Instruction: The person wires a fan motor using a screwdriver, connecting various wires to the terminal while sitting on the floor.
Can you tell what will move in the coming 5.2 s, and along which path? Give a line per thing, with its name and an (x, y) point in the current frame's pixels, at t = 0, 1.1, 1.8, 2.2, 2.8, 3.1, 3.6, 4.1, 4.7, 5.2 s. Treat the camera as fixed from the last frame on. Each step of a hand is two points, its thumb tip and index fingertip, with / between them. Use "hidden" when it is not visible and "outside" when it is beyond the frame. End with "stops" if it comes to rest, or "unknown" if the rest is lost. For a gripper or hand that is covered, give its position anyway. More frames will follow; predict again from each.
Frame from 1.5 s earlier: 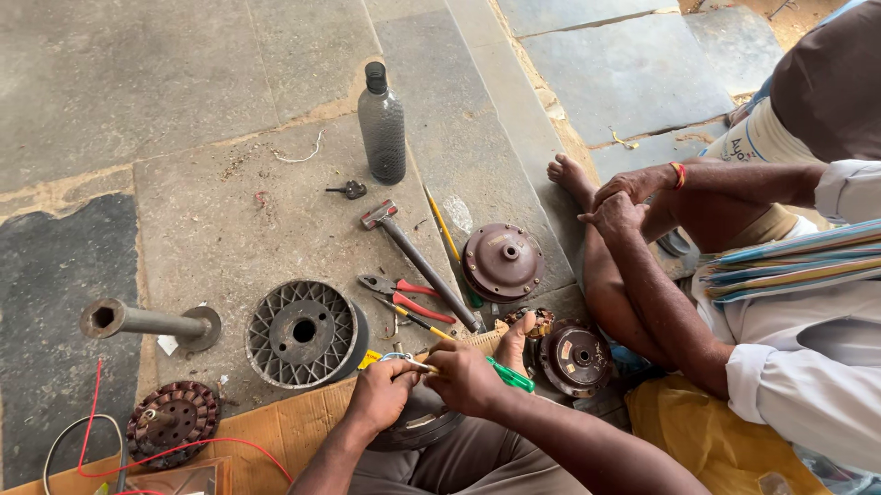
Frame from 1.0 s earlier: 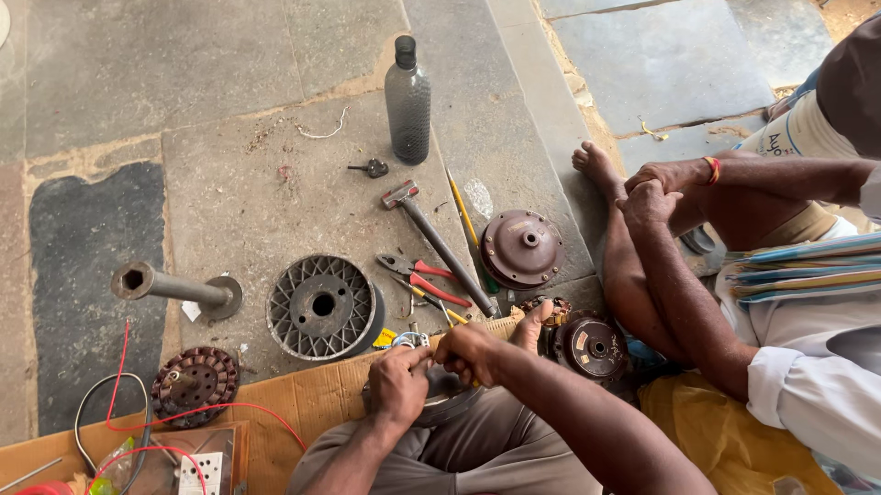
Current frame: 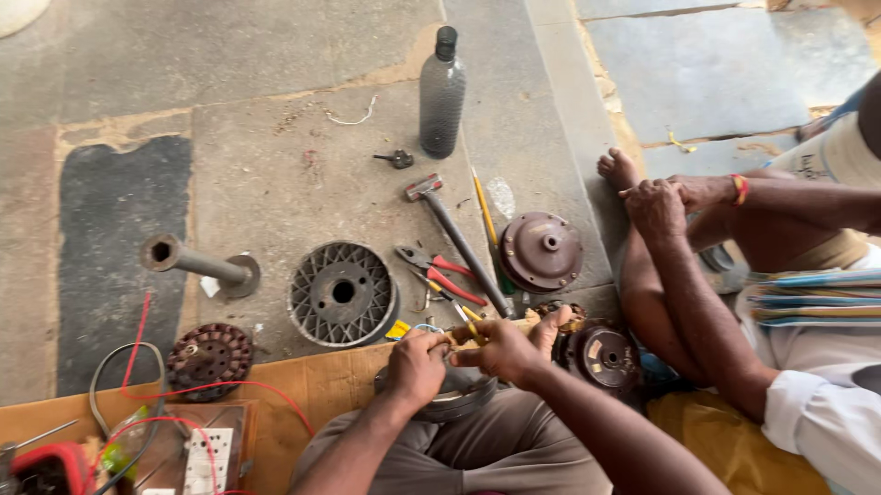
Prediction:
small yellow screwdriver: (474, 330) (473, 319) (474, 323) (493, 313) (480, 327) (471, 321) (488, 331) (483, 325) (489, 316) (483, 347)
right hand: (458, 361)/(460, 351) (462, 337)/(461, 347) (453, 327)/(460, 342) (470, 310)/(478, 337) (467, 340)/(468, 337) (459, 328)/(465, 329) (466, 328)/(464, 332) (460, 333)/(461, 341) (471, 332)/(478, 307) (497, 354)/(492, 346)

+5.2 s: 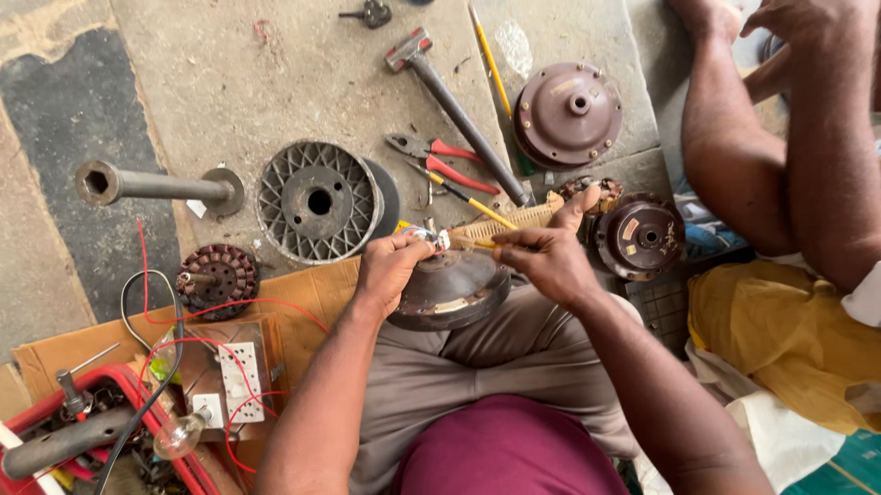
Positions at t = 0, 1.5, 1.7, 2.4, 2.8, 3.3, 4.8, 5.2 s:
right hand: (500, 253)/(497, 241) (482, 250)/(496, 275) (476, 251)/(486, 249) (479, 243)/(492, 265) (474, 247)/(482, 247) (462, 254)/(475, 238) (470, 265)/(472, 237) (470, 258)/(475, 238)

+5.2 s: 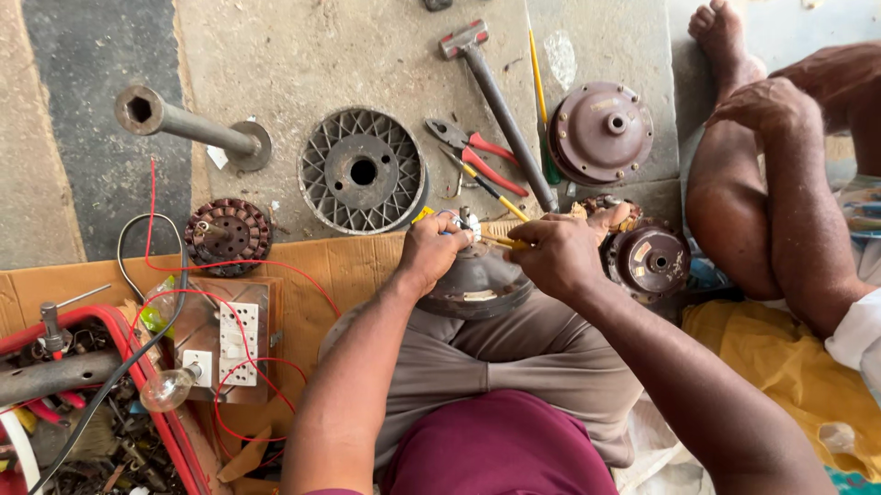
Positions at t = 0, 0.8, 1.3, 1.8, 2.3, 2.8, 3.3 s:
dark round fan motor with capacitor and wires: (472, 278) (471, 282) (472, 282) (475, 273) (469, 276) (388, 163) (384, 160)
small yellow screwdriver: (512, 243) (501, 248) (508, 252) (555, 256) (537, 234) (479, 126) (479, 135)
left hand: (468, 236)/(465, 239) (469, 241)/(466, 242) (470, 241)/(467, 244) (440, 264)/(411, 241) (419, 272)/(420, 268) (336, 194)/(332, 169) (315, 144)/(310, 158)
right hand: (508, 251)/(514, 233) (504, 253)/(513, 247) (513, 262)/(516, 247) (528, 248)/(541, 269) (514, 237)/(517, 250) (450, 126)/(451, 136) (452, 135)/(456, 136)

